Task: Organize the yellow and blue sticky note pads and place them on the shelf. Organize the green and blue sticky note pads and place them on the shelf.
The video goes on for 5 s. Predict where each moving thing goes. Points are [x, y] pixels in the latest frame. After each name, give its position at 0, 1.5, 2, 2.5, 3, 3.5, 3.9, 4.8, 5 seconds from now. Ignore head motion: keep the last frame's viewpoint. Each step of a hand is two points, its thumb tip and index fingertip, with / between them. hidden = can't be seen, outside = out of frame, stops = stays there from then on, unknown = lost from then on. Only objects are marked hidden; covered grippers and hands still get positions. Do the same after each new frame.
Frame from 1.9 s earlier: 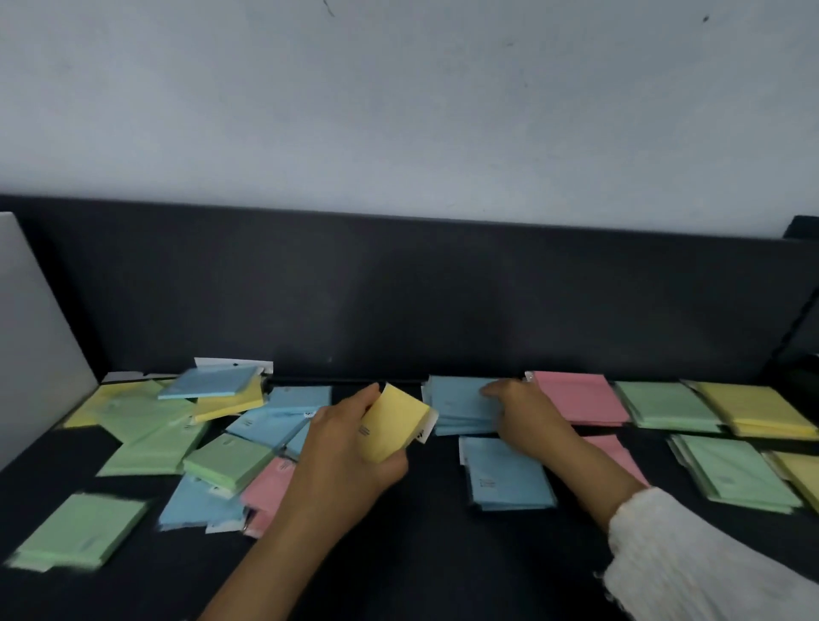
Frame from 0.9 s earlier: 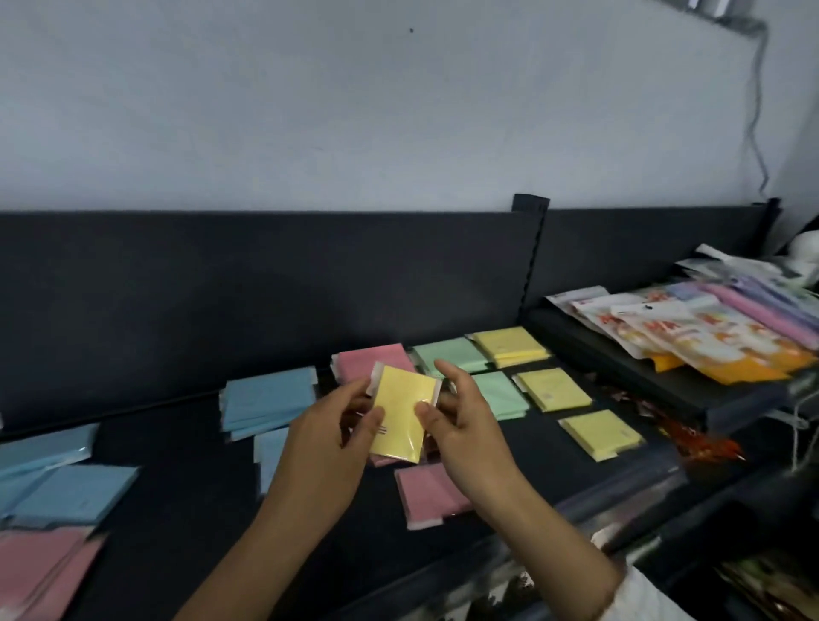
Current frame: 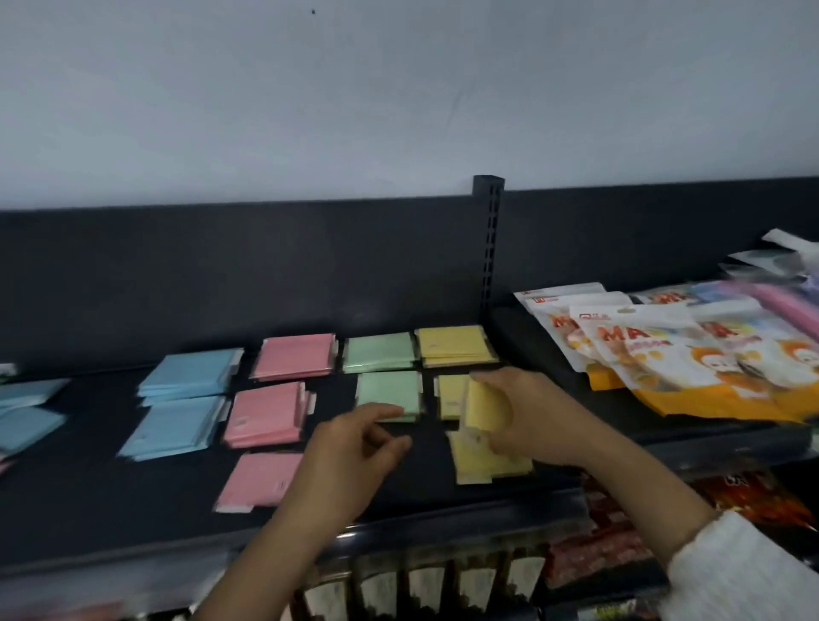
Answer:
yellow sticky note pad: [485, 410] hidden hidden hidden hidden [478, 440] stops
blue sticky note pad: outside outside outside outside outside outside outside [187, 434] [174, 402]
green sticky note pad: outside outside outside outside outside outside outside [62, 456] [62, 427]
left hand: [411, 440]/[413, 405] outside outside outside outside outside outside outside [8, 471]/[10, 436]
right hand: [478, 433]/[467, 364] outside outside outside outside outside outside [199, 466]/[170, 429] [186, 417]/[157, 391]

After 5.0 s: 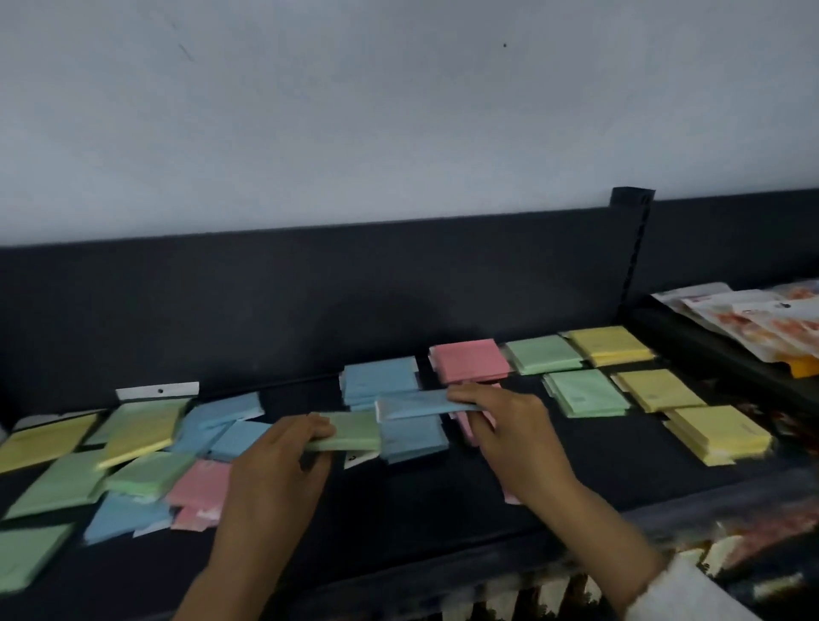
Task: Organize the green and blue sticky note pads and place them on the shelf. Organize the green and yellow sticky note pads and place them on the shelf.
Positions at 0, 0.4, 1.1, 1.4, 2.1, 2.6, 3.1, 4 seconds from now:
blue sticky note pad: [426, 405] [384, 360] [376, 376] stops
green sticky note pad: [343, 431] [285, 378] [308, 362] [417, 354] [587, 324] [540, 346] stops
left hand: [326, 473]/[332, 440] [277, 405]/[278, 385] [300, 384]/[300, 361] [401, 361]/[406, 352] [585, 462]/[574, 429] [578, 451]/[538, 450] [552, 437]/[542, 434] [31, 596]/[33, 575]
right hand: [474, 415]/[447, 392] [415, 346]/[393, 340] [389, 367]/[376, 342] [461, 340]/[438, 346] [615, 308]/[603, 305] [562, 325]/[566, 330] [548, 318]/[543, 310] [202, 434]/[204, 414]

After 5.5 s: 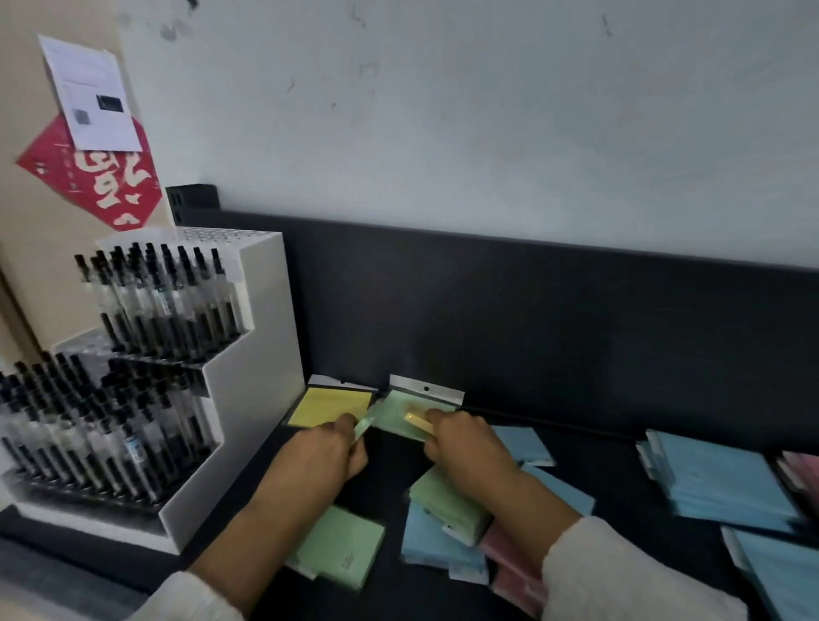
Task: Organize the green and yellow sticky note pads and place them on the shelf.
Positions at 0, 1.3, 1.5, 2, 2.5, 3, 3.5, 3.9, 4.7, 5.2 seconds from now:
yellow sticky note pad: [421, 423] outside outside outside outside outside outside outside outside outside
green sticky note pad: [362, 426] outside outside outside outside outside outside outside outside outside
left hand: [362, 431]/[350, 429] outside outside outside outside outside outside outside outside outside
right hand: [439, 437]/[435, 427] outside outside outside outside outside outside outside outside outside

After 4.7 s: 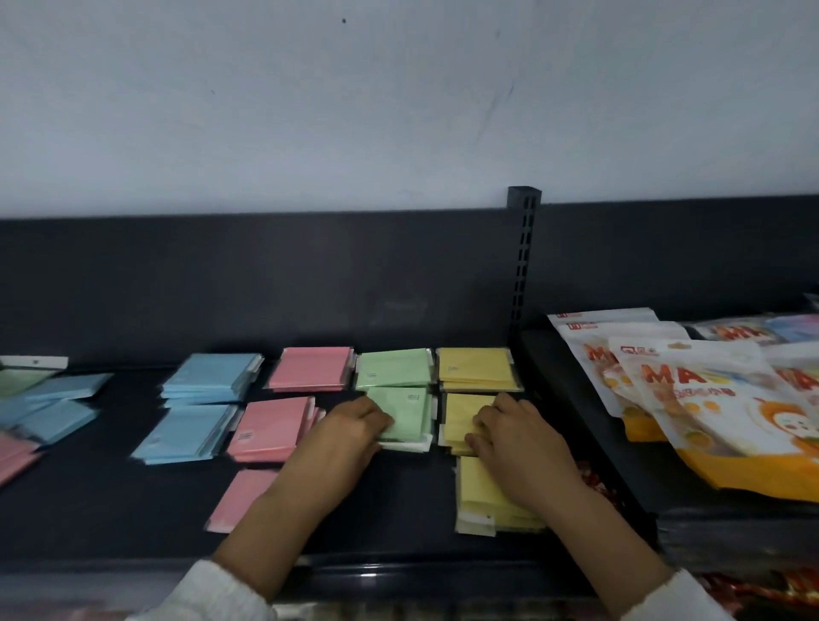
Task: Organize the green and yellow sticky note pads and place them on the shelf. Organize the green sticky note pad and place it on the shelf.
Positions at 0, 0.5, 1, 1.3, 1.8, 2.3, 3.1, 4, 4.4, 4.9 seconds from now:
green sticky note pad: [398, 412] [407, 374] [382, 413] stops
left hand: [372, 458]/[388, 432] [365, 386]/[376, 366] [208, 427]/[217, 392] [64, 487]/[76, 450] outside outside outside outside outside outside
right hand: [465, 423]/[471, 414] [411, 390]/[404, 356] [349, 455]/[372, 401] [206, 436]/[230, 378] outside outside outside outside outside outside

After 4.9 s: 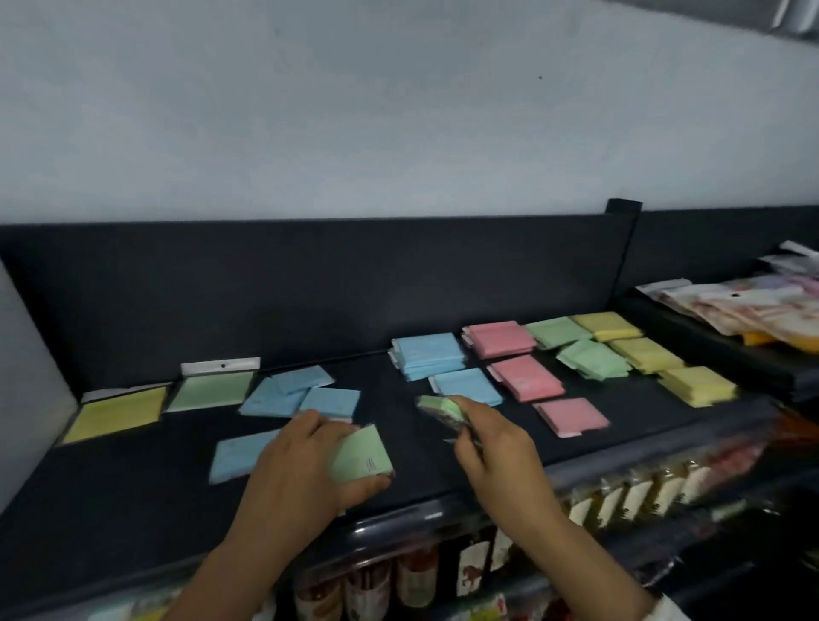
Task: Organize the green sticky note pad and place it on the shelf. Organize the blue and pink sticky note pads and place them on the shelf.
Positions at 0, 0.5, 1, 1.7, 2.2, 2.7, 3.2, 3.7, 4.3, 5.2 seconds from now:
green sticky note pad: [357, 456] [524, 470] [578, 418] [604, 377] [644, 397] stops
green sticky note pad: [442, 410] [609, 428] [640, 397] [631, 410] hidden hidden hidden hidden hidden hidden
pink sticky note pads: [330, 438] [330, 438] [330, 438] [330, 438] [330, 438] [330, 438] [330, 438] [330, 438] [310, 443] [301, 423]
left hand: [395, 484]/[359, 425] [586, 499]/[531, 441] [633, 438]/[585, 389] [650, 388]/[608, 352] [710, 406]/[633, 368] [637, 441]/[606, 417] [515, 515]/[474, 505] outside/[192, 611] [203, 545]/[187, 506] [269, 462]/[252, 418]
right hand: [460, 431]/[438, 395] [636, 447]/[610, 409] [669, 416]/[647, 383] [635, 393]/[622, 396] [715, 360]/[710, 359] [697, 382]/[686, 382] [580, 419]/[566, 419] [379, 480]/[360, 442] [300, 468]/[301, 421] [290, 424]/[307, 423]

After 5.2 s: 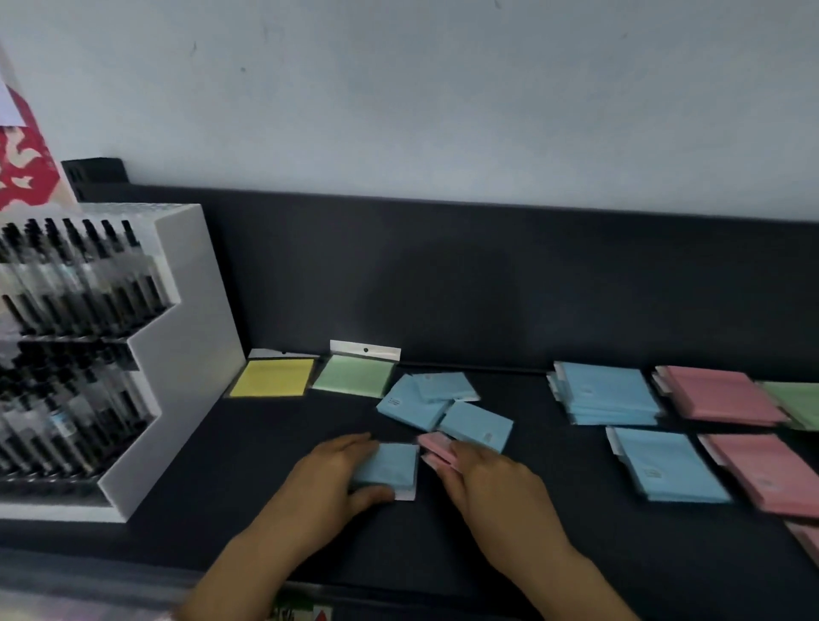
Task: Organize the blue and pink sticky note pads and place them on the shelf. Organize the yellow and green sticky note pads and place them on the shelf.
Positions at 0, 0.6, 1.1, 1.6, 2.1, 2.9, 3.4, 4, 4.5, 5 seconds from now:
blue sticky note pad: [386, 467] [387, 487] [458, 514] [664, 540] [713, 555] [717, 556] [703, 554] stops
pink sticky note pads: [439, 449] [466, 475] [575, 514] outside outside outside outside hidden hidden hidden
yellow sticky note pad with hang tab: [273, 378] [273, 378] [273, 378] [273, 378] [273, 378] [273, 378] [273, 378] [273, 378] [278, 380] [285, 409]
green sticky note pad with hang tab: [353, 375] [353, 375] [353, 375] [353, 375] [353, 375] [353, 375] [353, 375] [353, 375] [350, 376] [351, 419]
left hand: [400, 487]/[387, 425] [396, 516]/[378, 448] [466, 572]/[441, 488] [733, 596]/[664, 491] outside/[738, 509] outside/[723, 545] [658, 570]/[599, 522] [300, 439]/[303, 399] [285, 406]/[278, 377] [293, 427]/[281, 406]
right hand: [430, 454]/[445, 450] [456, 492]/[466, 467] [569, 539]/[574, 517] outside outside outside [764, 560]/[734, 512] [379, 455]/[379, 415] [335, 404]/[358, 354] [320, 444]/[352, 413]

